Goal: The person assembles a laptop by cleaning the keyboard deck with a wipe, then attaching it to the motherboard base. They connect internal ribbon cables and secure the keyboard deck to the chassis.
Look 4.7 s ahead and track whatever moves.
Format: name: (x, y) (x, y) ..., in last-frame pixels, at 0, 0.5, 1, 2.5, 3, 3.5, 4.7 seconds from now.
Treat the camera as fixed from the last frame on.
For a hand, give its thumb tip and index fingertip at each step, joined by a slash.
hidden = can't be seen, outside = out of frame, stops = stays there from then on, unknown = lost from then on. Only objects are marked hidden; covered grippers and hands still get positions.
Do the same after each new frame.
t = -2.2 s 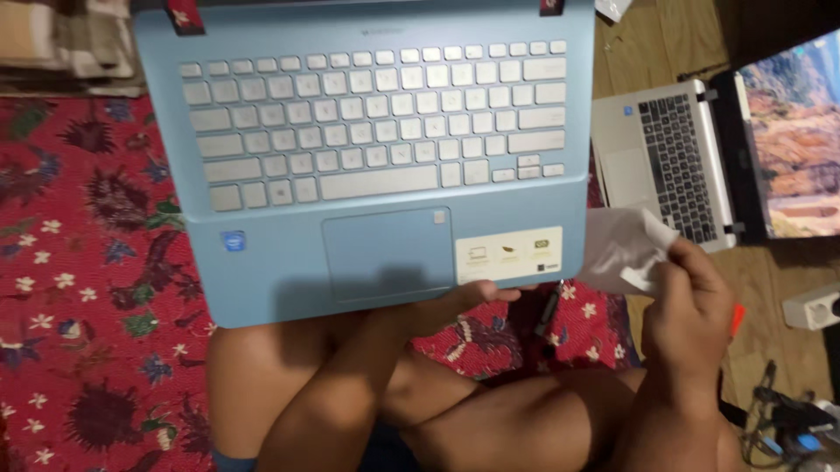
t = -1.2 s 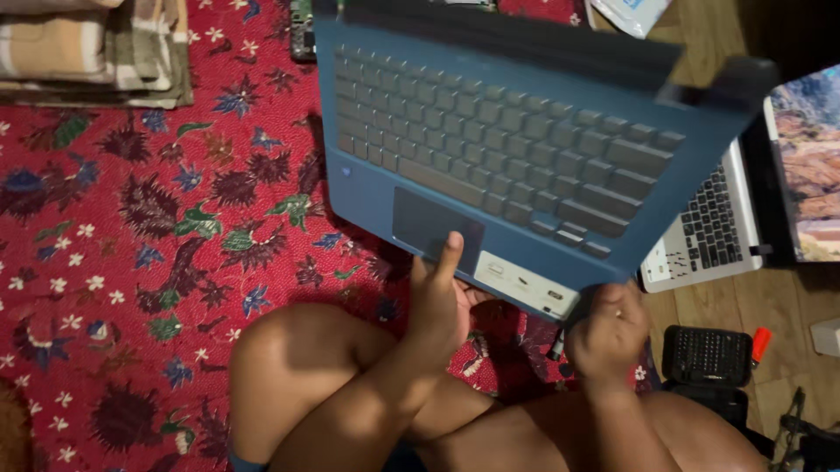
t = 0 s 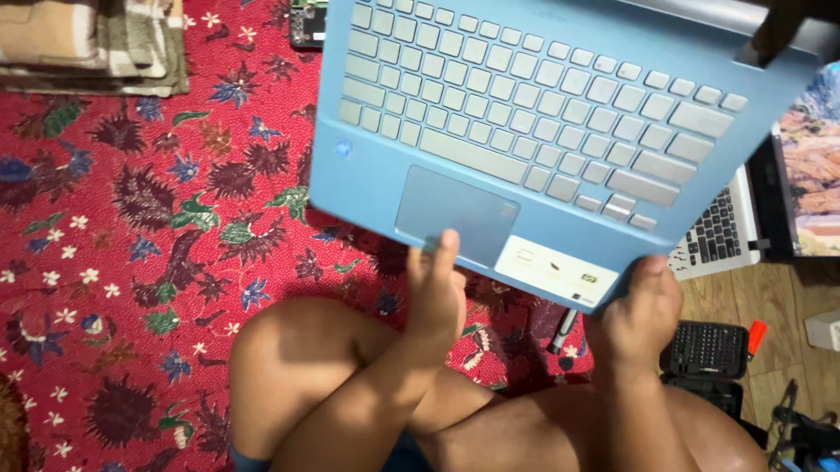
light blue laptop keyboard deck: (514, 131) (563, 138) (565, 131) (555, 128) (532, 133) (492, 125) (459, 139)
white cleaning wipe: hidden hidden hidden hidden hidden (656, 248) (627, 247)
left hand: (450, 234)/(455, 220) (421, 256)/(444, 251) (474, 248)/(462, 234) (364, 209)/(379, 186) (358, 212)/(370, 182) (330, 198)/(341, 159) (508, 256)/(510, 225)
right hand: (657, 262)/(618, 242) (726, 270)/(687, 228) (715, 270)/(676, 236) (718, 239)/(676, 204) (686, 238)/(647, 219) (642, 252)/(629, 231) (612, 253)/(600, 234)

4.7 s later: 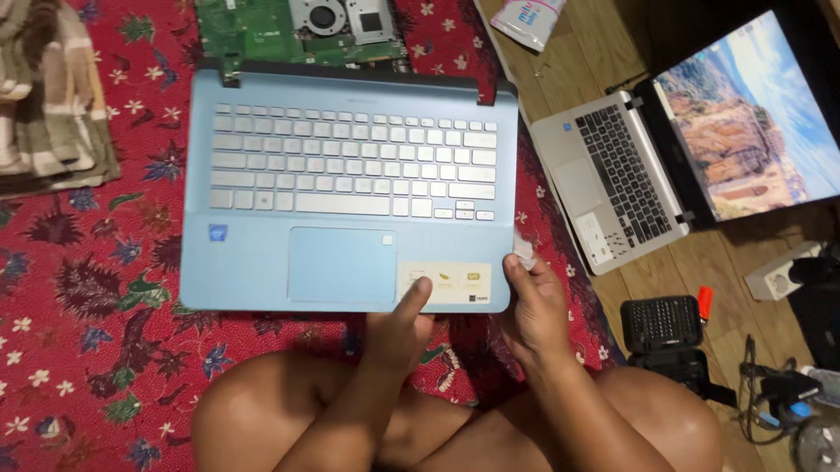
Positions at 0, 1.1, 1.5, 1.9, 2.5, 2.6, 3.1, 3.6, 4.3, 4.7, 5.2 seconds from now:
light blue laptop keyboard deck: (349, 190) (330, 173) (304, 188) (503, 232) (443, 181) (425, 181) (342, 269) (357, 266) (357, 274) (351, 265) (361, 265)
white cleaning wipe: (524, 250) (495, 251) (479, 270) (531, 268) (635, 263) (620, 268) (544, 283) (602, 228) (554, 262) (543, 261) (534, 259)
left hand: (421, 285)/(419, 255) (412, 284)/(409, 252) (403, 269)/(394, 253) (399, 267)/(414, 241) (289, 249)/(236, 233) (299, 253)/(295, 224) (353, 281)/(363, 253) (365, 301)/(375, 273) (317, 361)/(335, 325) (310, 360)/(331, 325) (303, 357)/(324, 323)
right hand: (512, 259)/(499, 244) (504, 293)/(493, 282) (539, 302)/(518, 274) (611, 360)/(573, 324) (623, 279)/(612, 236) (608, 287)/(598, 240) (532, 299)/(523, 266) (650, 289)/(631, 221) (532, 324)/(554, 260) (491, 331)/(530, 256) (489, 330)/(524, 256)

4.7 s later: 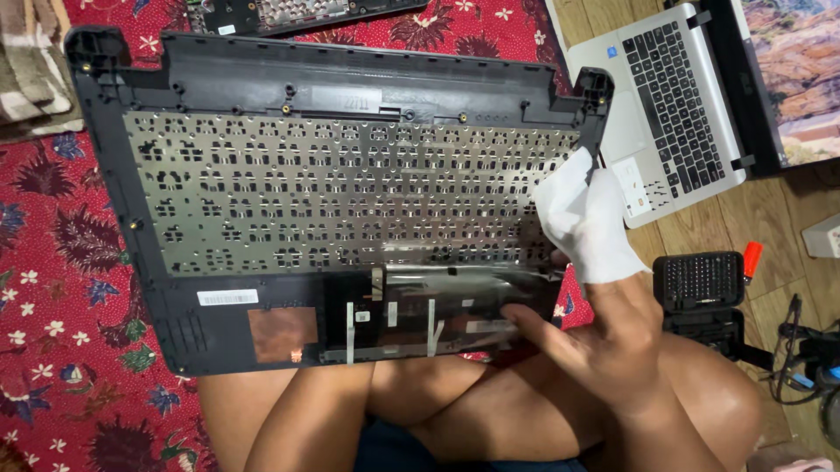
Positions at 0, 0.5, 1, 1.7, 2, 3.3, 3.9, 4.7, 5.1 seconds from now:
light blue laptop keyboard deck: (348, 212) (360, 211) (358, 213) (359, 203) (364, 193) hidden hidden (404, 159) (464, 135)
white cleaning wipe: (588, 220) (577, 217) (559, 213) (543, 206) (532, 195) (416, 304) (416, 304) (486, 301) (537, 288)
left hand: (304, 315)/(328, 274) (296, 311)/(320, 271) (273, 294)/(302, 251) unknown
right hand: (513, 302)/(578, 219) (511, 299)/(568, 217) (502, 287)/(552, 206) (505, 272)/(546, 199) (502, 260)/(538, 202) (482, 264)/(495, 225) (442, 290)/(466, 289) (543, 201)/(525, 204) (627, 197)/(614, 201)

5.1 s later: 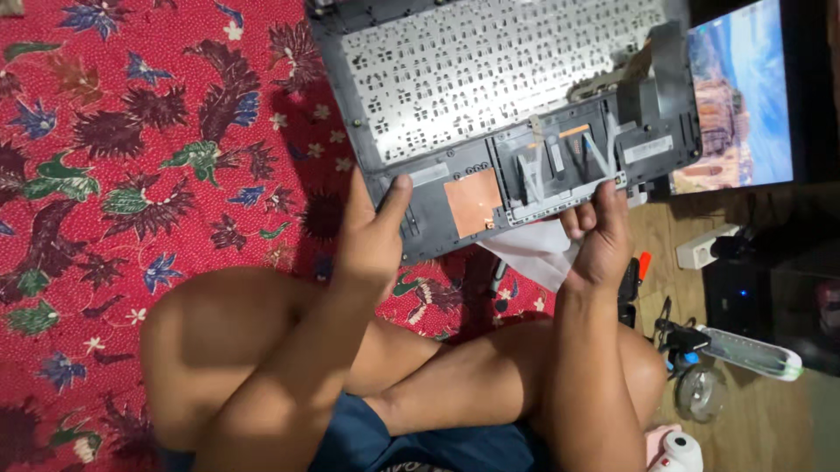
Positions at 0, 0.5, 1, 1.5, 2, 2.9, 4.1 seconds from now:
light blue laptop keyboard deck: (509, 105) (448, 70) (459, 69) (480, 72) (480, 74) (500, 86) (488, 67)
white cleaning wipe: (535, 252) (495, 246) (473, 274) (462, 212) (449, 212) (454, 206) (415, 254)
left hand: (397, 172)/(403, 143) (368, 160)/(354, 118) (371, 169)/(354, 126) (380, 172)/(367, 130) (379, 174)/(364, 132) (398, 184)/(389, 145) (344, 173)/(377, 137)
right hand: (617, 185)/(605, 187) (513, 251)/(510, 212) (498, 255)/(506, 247) (432, 263)/(455, 208) (418, 286)/(444, 215) (409, 285)/(446, 212) (446, 276)/(444, 236)

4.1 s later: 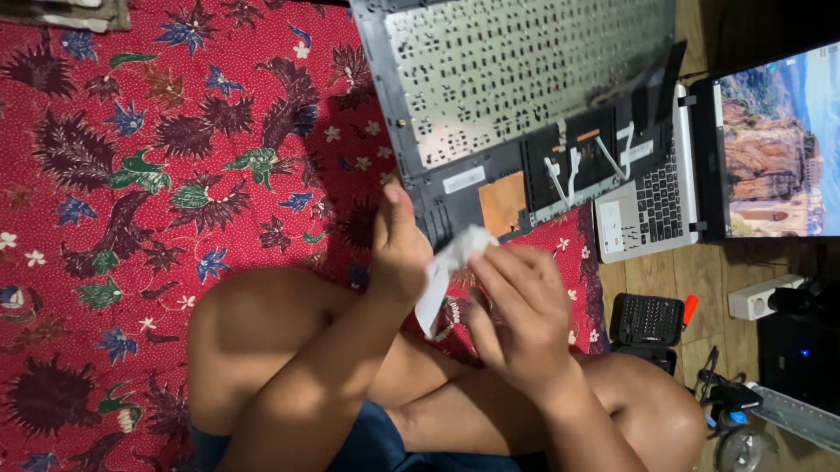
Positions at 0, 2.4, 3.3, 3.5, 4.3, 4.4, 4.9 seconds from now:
light blue laptop keyboard deck: (528, 102) hidden (616, 270) (620, 234) (580, 206) (585, 210) (555, 147)
white cleaning wipe: (449, 273) (538, 270) (538, 270) hidden hidden hidden hidden
right hand: (477, 296)/(478, 257) (518, 471)/(516, 446) (591, 406)/(601, 378) (539, 420)/(574, 386) (434, 373)/(466, 263) (467, 436)/(469, 302) (527, 425)/(512, 338)

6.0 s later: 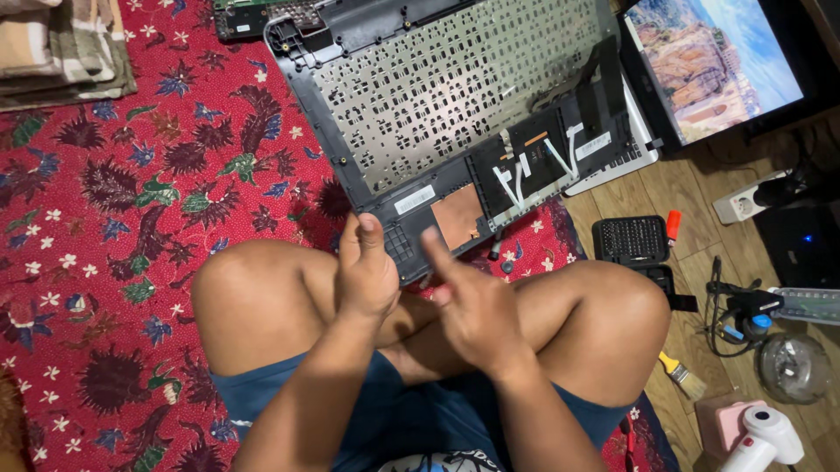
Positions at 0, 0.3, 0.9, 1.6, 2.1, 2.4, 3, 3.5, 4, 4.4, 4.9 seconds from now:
light blue laptop keyboard deck: (462, 111) (462, 112) (492, 142) (476, 151) (446, 161) (443, 162) (435, 163) (433, 160) (439, 157) stops
left hand: (360, 219)/(386, 187) (349, 223)/(376, 190) (349, 247)/(376, 219) (317, 234)/(336, 206) (288, 227)/(309, 193) (294, 230)/(310, 193) (283, 221)/(304, 188) (280, 220)/(305, 190) (286, 224)/(309, 193) (296, 224)/(321, 197) (296, 224)/(322, 195)
right hand: (433, 281)/(438, 227) (449, 305)/(440, 264) (510, 273)/(499, 263) (517, 293)/(506, 263) (543, 275)/(560, 247) (537, 270)/(551, 244) (555, 267)/(534, 259) (550, 265)/(535, 262) (552, 265)/(534, 257) (506, 268)/(487, 264) (506, 268)/(483, 257)

